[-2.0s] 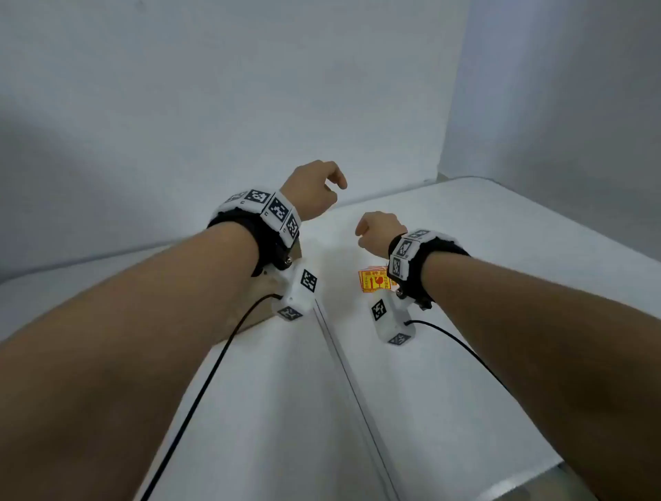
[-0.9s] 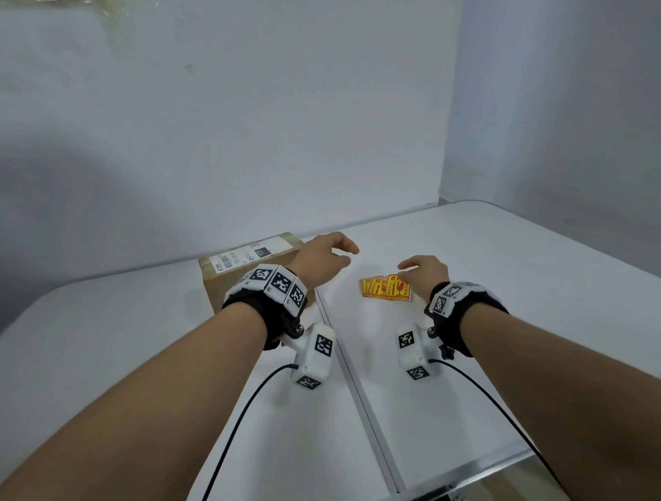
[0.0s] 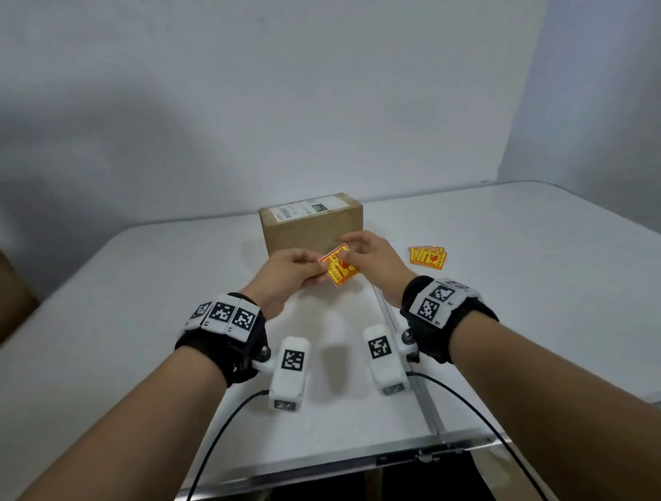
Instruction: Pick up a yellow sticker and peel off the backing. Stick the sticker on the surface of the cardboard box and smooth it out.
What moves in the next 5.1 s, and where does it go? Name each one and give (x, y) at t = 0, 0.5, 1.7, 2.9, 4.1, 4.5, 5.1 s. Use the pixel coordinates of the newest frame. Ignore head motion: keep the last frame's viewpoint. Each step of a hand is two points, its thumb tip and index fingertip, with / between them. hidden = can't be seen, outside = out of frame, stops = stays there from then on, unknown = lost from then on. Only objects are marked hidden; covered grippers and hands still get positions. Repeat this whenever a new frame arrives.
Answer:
yellow fragile sticker: (339, 264) (341, 273) (342, 275) (338, 273) hidden (418, 254) (395, 240)
left hand: (327, 266)/(328, 263) (319, 275)/(327, 278) (323, 277)/(328, 283) (330, 262)/(334, 270) (334, 272)/(335, 283) (391, 263)/(379, 265) (389, 243)/(381, 229)
right hand: (340, 253)/(340, 240) (339, 263)/(333, 248) (340, 264)/(332, 251) (334, 262)/(332, 262) (422, 253)/(419, 256) (441, 246)/(437, 247) (402, 235)/(400, 237)

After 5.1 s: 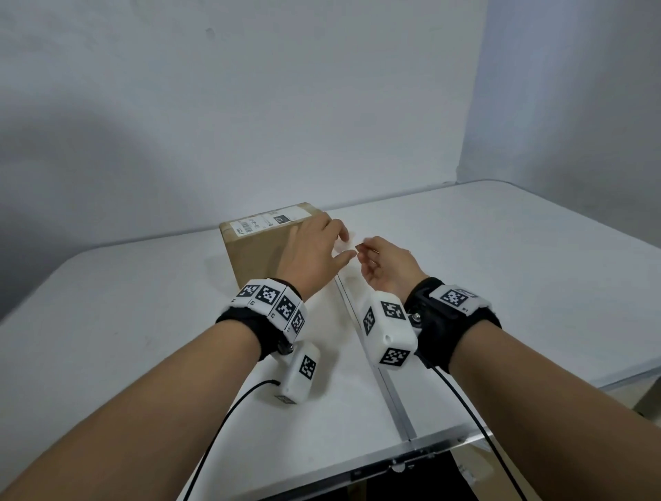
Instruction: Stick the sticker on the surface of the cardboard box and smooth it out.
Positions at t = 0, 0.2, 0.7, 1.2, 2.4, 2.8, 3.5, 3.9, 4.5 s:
yellow fragile sticker: (358, 247) (341, 241) (311, 226) (309, 218) (278, 253) stops
left hand: (353, 250)/(344, 237) (336, 237)/(332, 237) (307, 225)/(304, 225) (251, 240)/(261, 218) (263, 248)/(264, 227) (262, 244)/(263, 228) (267, 246)/(265, 231) (269, 243)/(265, 232) (269, 240)/(265, 231)
right hand: (365, 242)/(364, 244) (359, 233)/(356, 234) (328, 217)/(327, 217) (328, 212)/(326, 214) (288, 238)/(288, 238) (288, 239)/(289, 241) (289, 238)/(290, 238) (290, 239)/(290, 240) (295, 240)/(292, 233)

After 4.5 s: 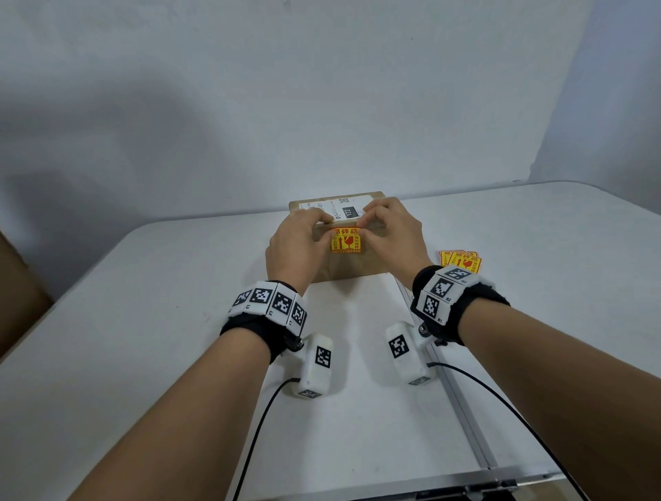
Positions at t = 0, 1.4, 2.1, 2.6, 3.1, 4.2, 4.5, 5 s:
left hand: (334, 228)/(331, 218) (354, 227)/(330, 221) (325, 241)/(327, 222) (326, 241)/(327, 222) (355, 234)/(327, 216) (327, 243)/(334, 210) (337, 231)/(336, 211) (323, 226)/(327, 212)
right hand: (360, 231)/(358, 223) (362, 230)/(355, 209) (350, 235)/(352, 208) (351, 246)/(355, 210) (360, 253)/(356, 208) (358, 251)/(356, 207) (359, 248)/(356, 206) (355, 233)/(357, 202)

